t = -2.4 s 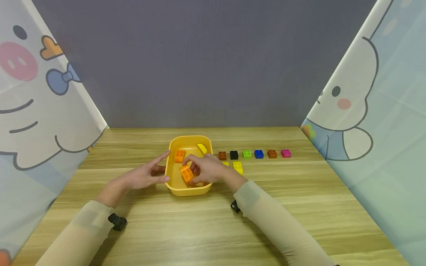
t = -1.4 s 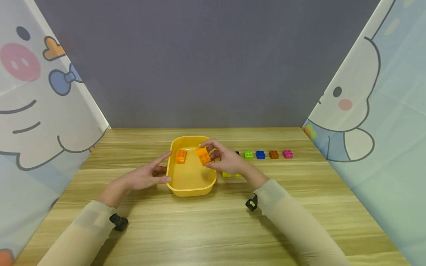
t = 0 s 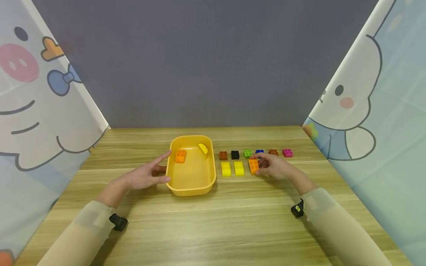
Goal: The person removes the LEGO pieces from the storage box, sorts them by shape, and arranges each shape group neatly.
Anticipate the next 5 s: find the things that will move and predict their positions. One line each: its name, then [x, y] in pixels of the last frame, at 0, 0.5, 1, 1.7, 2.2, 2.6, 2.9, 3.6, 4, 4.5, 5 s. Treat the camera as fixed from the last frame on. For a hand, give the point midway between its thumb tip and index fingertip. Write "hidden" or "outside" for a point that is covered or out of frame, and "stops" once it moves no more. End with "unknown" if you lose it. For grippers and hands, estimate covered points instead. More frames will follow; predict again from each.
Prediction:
orange rectangular LEGO brick: [180, 156] [180, 156] [180, 156] [180, 156] [180, 156] [180, 156] [180, 156] [179, 157] [183, 165] stops
right hand: [254, 168] [252, 168] [252, 168] [242, 158] [205, 154] [186, 154] [181, 156] [181, 162] [182, 168] stops

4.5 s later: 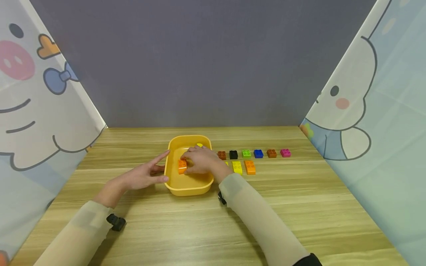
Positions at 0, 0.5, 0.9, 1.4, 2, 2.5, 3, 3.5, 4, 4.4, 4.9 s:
orange rectangular LEGO brick: [182, 166] [184, 165] [183, 162] [185, 153] [225, 149] [251, 153] [261, 160] [264, 166] stops
right hand: [179, 168] [179, 167] [179, 163] [181, 156] [223, 151] [251, 155] [263, 162] [265, 168] [264, 167] [265, 166] [256, 157]

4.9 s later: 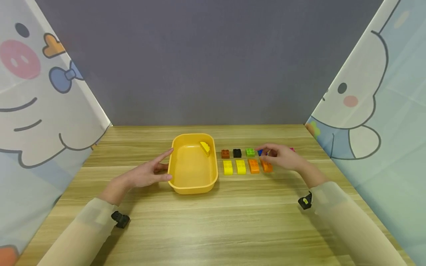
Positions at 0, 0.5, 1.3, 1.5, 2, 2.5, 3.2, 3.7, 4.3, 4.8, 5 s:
yellow curved LEGO brick: [205, 147] [205, 147] [203, 148] [200, 153] [195, 162] [193, 161] [194, 157] [192, 155] [192, 152] [209, 143] [220, 143]
right hand: [260, 156] [224, 148] [199, 148] [196, 150] [193, 161] [190, 163] [190, 158] [189, 157] [189, 152] [206, 143] [217, 143]

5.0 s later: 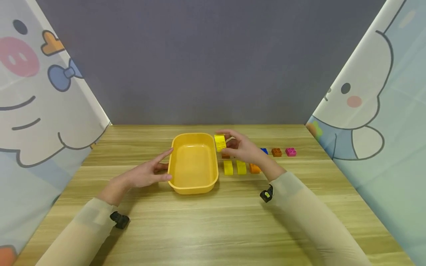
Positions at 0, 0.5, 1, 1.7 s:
yellow curved LEGO brick: [220, 143] [240, 148] [264, 154] [282, 166]
right hand: [218, 143] [240, 149] [266, 157] [284, 168]

